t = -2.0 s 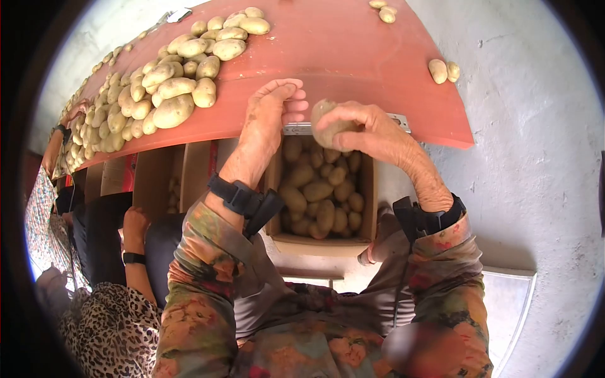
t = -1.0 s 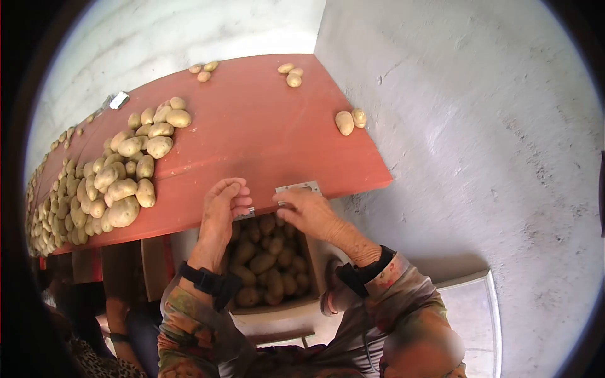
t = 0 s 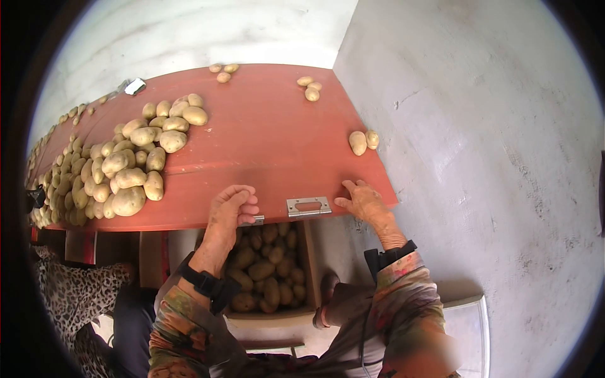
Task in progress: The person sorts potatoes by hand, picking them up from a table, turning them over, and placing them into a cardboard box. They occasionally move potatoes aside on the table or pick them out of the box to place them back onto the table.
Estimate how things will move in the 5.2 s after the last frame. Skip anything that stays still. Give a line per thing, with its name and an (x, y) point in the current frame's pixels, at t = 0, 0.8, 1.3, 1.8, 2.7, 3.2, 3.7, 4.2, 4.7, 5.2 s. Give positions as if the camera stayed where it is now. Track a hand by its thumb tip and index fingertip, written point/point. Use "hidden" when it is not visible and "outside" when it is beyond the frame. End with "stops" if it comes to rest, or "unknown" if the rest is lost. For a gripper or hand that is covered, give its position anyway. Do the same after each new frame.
oblong tan potato: (357, 143) (355, 138) (350, 150) (333, 175) (284, 239) (280, 265) hidden hidden hidden hidden
oval yellowish potato: (372, 140) hidden hidden (344, 176) (257, 226) (258, 249) (259, 255) hidden hidden hidden
left hand: (244, 191)/(251, 190) (245, 192)/(252, 193) (245, 194)/(252, 194) (254, 197)/(260, 197) (261, 208)/(259, 213) (269, 244)/(261, 241) (265, 261)/(260, 246) (264, 250)/(266, 238) (269, 249)/(267, 239) (261, 265)/(260, 249)
right hand: (339, 200)/(348, 181) (352, 149)/(363, 131) (353, 163)/(356, 143) (329, 193)/(335, 166) (290, 249)/(280, 218) (286, 269)/(279, 245) (303, 273)/(297, 261) (308, 262)/(305, 262) (296, 275)/(294, 263) (291, 290)/(289, 277)

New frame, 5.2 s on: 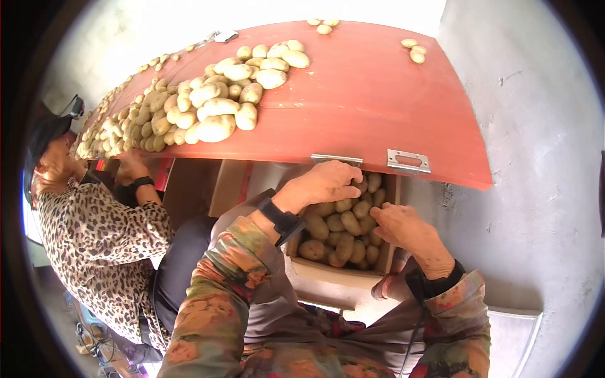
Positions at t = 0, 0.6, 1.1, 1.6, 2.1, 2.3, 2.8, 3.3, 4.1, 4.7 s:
left hand: (357, 195)/(358, 181) (362, 190)/(363, 180) (363, 201)/(363, 193) (365, 194)/(365, 186) (328, 229)/(327, 232) (320, 225)/(316, 225) (329, 232)/(327, 227) (317, 229)/(316, 222) (331, 224)/(323, 214) (344, 215)/(333, 200)
right hand: (380, 231)/(380, 218) (383, 226)/(382, 216) (387, 216)/(388, 203) (392, 208)/(392, 199) (400, 203)/(398, 200) (403, 202)/(400, 199) (394, 204)/(391, 203) (383, 207)/(381, 203) (371, 213)/(372, 200) (377, 210)/(379, 198)

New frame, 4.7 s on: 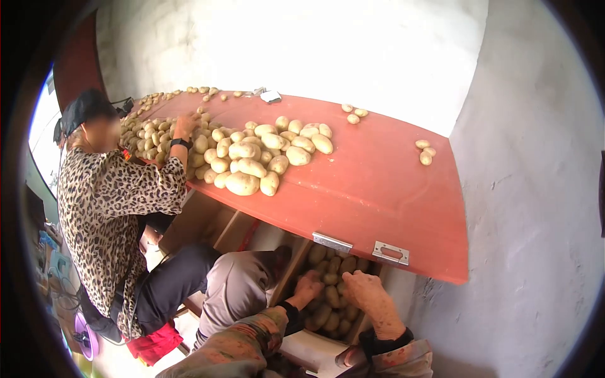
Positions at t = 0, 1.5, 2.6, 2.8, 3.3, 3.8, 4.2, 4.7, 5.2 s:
pale oval potato: hidden hidden hidden hidden hidden hidden (332, 291) (329, 248) (326, 207)
left hand: (323, 286)/(318, 271) (309, 215)/(315, 191) (338, 295)/(339, 285) (347, 297)/(352, 290) (340, 295)/(346, 289) (339, 296)/(341, 292) (331, 312)/(329, 305) (329, 267)/(325, 248) (329, 219)/(326, 205)
right hand: (346, 290)/(350, 281) (352, 284)/(351, 282) (359, 283)/(357, 282) (359, 283)/(358, 279) (362, 285)/(363, 280) (355, 291)/(359, 286) (350, 295)/(355, 287) (346, 296)/(352, 287) (351, 288)/(355, 282)

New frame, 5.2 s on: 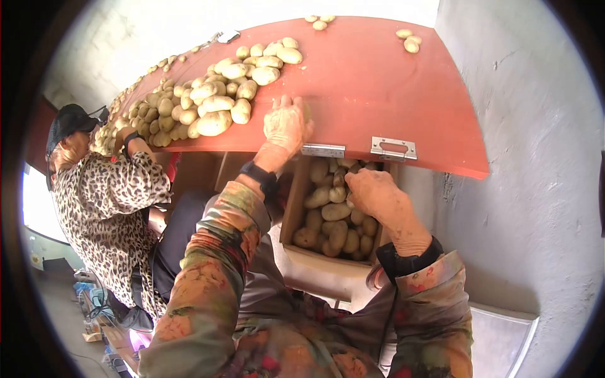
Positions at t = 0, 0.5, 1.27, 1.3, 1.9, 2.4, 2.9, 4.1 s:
long speckled potato: hidden hidden (343, 232) (343, 232) (344, 240) (345, 244) (328, 175) (323, 123)
left hand: (308, 120)/(299, 106) (312, 118)/(308, 105) (339, 167)/(327, 164) (340, 175)/(328, 174) (343, 245)/(344, 238) (345, 248)/(348, 234) (339, 191)/(341, 159) (340, 189)/(333, 184)
right hand: (354, 197)/(357, 187) (356, 190)/(354, 185) (368, 182)/(370, 173) (369, 182)/(372, 173) (372, 180)/(370, 177) (358, 189)/(363, 178) (359, 191)/(362, 179) (358, 196)/(362, 185)

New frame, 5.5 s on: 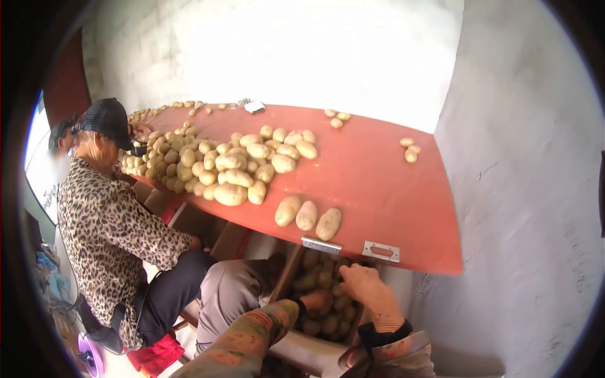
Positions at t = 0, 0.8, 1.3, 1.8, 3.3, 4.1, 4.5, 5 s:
large oblong potato: hidden (335, 271) (304, 180) (295, 178) (287, 178) stops
left hand: (329, 309)/(329, 307) (327, 283)/(330, 283) (300, 192)/(304, 192) (292, 180)/(296, 177) (295, 169)/(299, 163) (293, 183)/(300, 181) (294, 185)/(297, 184) (264, 168)/(268, 166)
right hand: (344, 285)/(348, 276) (347, 282)/(351, 271) (350, 280)/(353, 271) (345, 272)/(346, 267) (348, 278)/(348, 271) (336, 296)/(341, 288) (329, 284)/(341, 266) (311, 275)/(328, 259)

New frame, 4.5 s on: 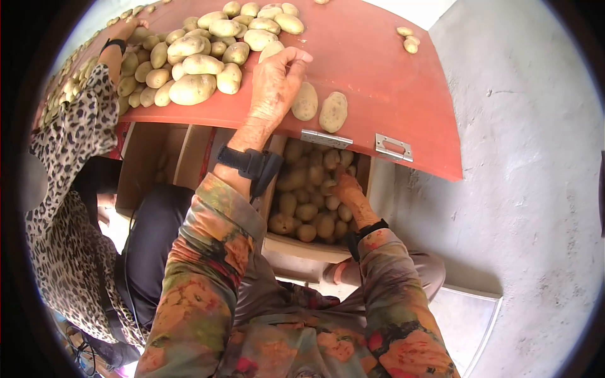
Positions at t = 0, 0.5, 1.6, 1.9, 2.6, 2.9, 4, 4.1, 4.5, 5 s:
roundish tan potato: hidden hidden hidden hidden (297, 201) (303, 127) (298, 70) stops
left hand: (303, 62)/(308, 61) (256, 37)/(262, 34) (260, 37)/(266, 33) (273, 43)/(282, 40) (234, 39)/(243, 33) (235, 34)/(243, 30) (247, 39)/(256, 33) (250, 40)/(259, 35) (249, 39)/(257, 35) (265, 43)/(274, 40)
right hand: (330, 191)/(341, 167) (304, 180)/(322, 159) (308, 185)/(317, 171) (313, 187)/(317, 173) (305, 211)/(292, 188) (313, 152)/(304, 118) (303, 68)/(313, 66) (303, 67)/(312, 66) (308, 64)/(313, 58) (290, 228)/(292, 223)

